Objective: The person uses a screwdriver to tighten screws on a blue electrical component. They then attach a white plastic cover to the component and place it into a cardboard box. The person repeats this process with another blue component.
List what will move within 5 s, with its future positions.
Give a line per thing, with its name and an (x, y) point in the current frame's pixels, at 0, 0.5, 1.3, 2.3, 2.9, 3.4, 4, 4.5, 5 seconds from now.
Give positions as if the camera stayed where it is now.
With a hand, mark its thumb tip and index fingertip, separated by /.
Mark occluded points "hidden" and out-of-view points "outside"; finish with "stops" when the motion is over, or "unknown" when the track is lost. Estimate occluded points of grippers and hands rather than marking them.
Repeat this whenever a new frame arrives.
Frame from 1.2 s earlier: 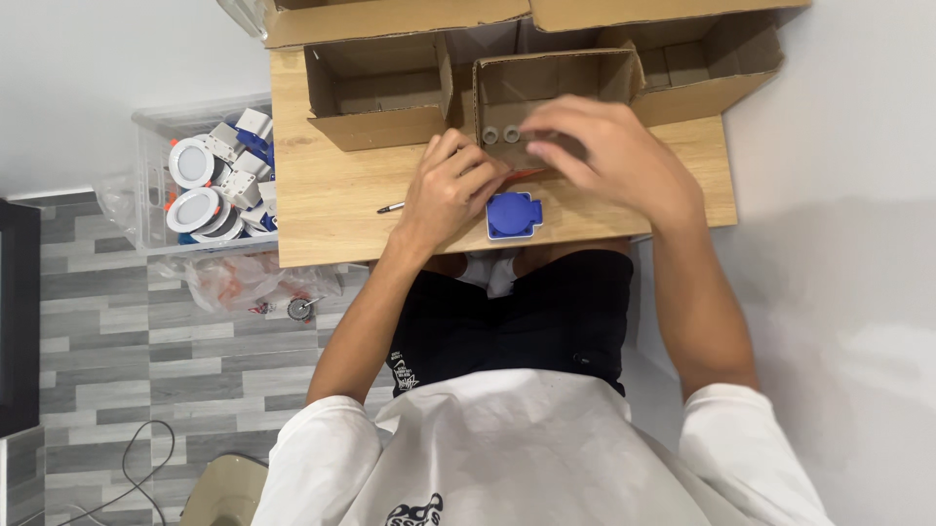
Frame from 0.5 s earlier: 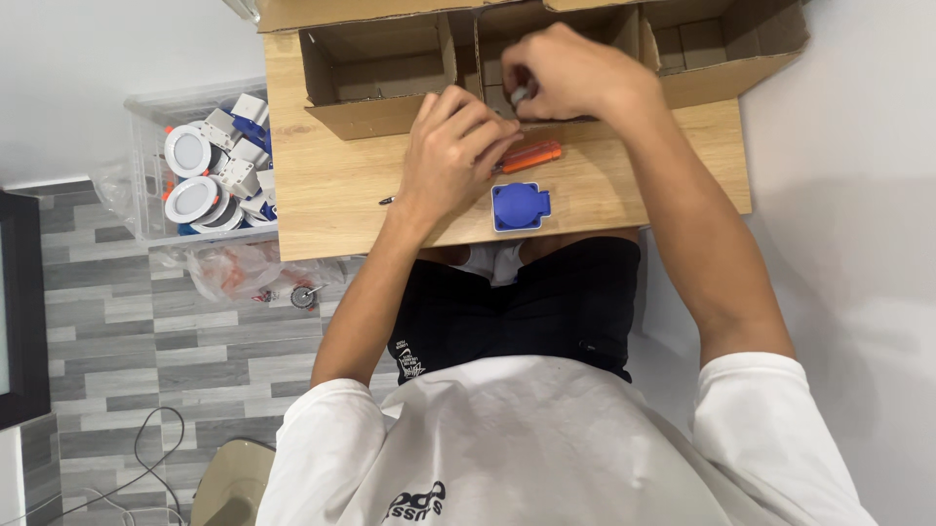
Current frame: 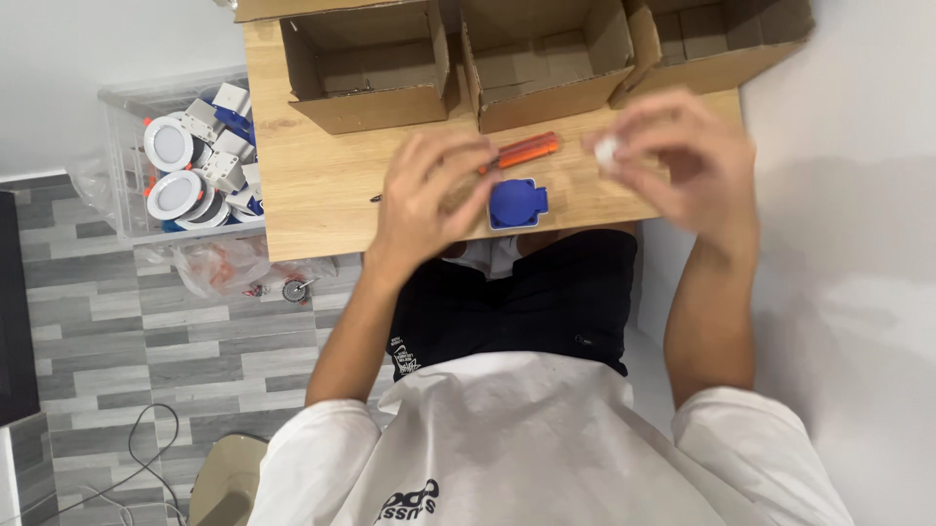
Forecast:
blue and white electrical socket: (515, 203) (517, 203) (511, 222) (511, 237) (495, 237) (491, 241) (530, 195) (554, 177) (554, 168)
orange-handled screwdriver: (483, 165) (483, 165) (483, 165) (483, 165) (483, 165) (472, 173) (528, 6) outside (397, 16)
small grey plastic grommet: (607, 149) (566, 199) (549, 216) hidden hidden hidden hidden hidden hidden
left hand: (497, 171)/(491, 157) (529, 229)/(521, 179) (529, 243)/(510, 198) (522, 257)/(512, 222) (519, 261)/(488, 213) (510, 269)/(486, 218) (537, 227)/(535, 169) (568, 197)/(582, 171) (560, 182)/(572, 169)
right hand: (601, 170)/(619, 155) (566, 210)/(565, 186) (552, 223)/(551, 207) (551, 220)/(553, 202) (539, 184)/(544, 166) (515, 181)/(510, 157) (626, 9)/outside outside (416, 2)/(409, 6)

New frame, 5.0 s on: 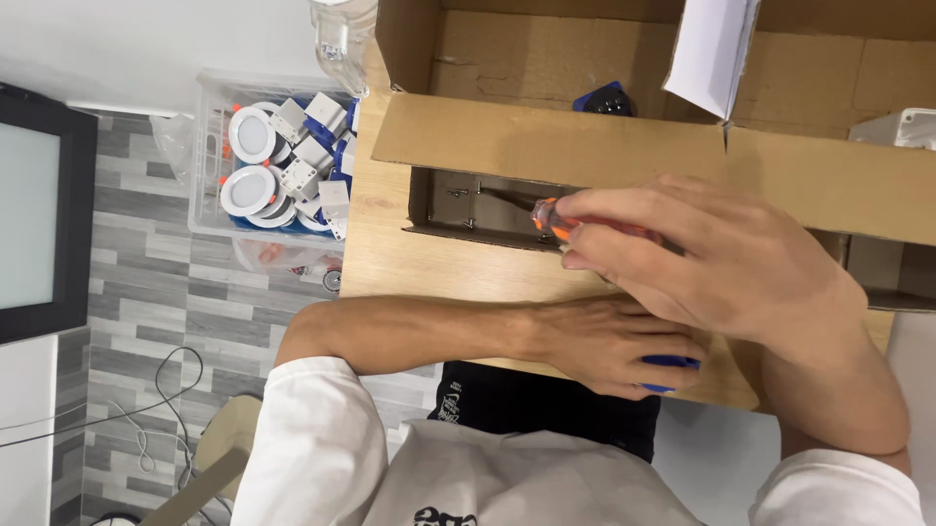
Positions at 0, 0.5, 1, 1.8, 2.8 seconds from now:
orange-handled screwdriver: (553, 216) (537, 216) (760, 236) outside outside
small metal screw: (478, 187) (467, 210) (509, 231) (577, 129) (615, 257)
left hand: (666, 381)/(685, 375) (662, 387)/(687, 374) (702, 509)/(710, 484) (675, 367)/(693, 308) (663, 352)/(635, 373)
right hand: (587, 236)/(577, 236) (564, 253)/(554, 229) (843, 274)/outside outside outside

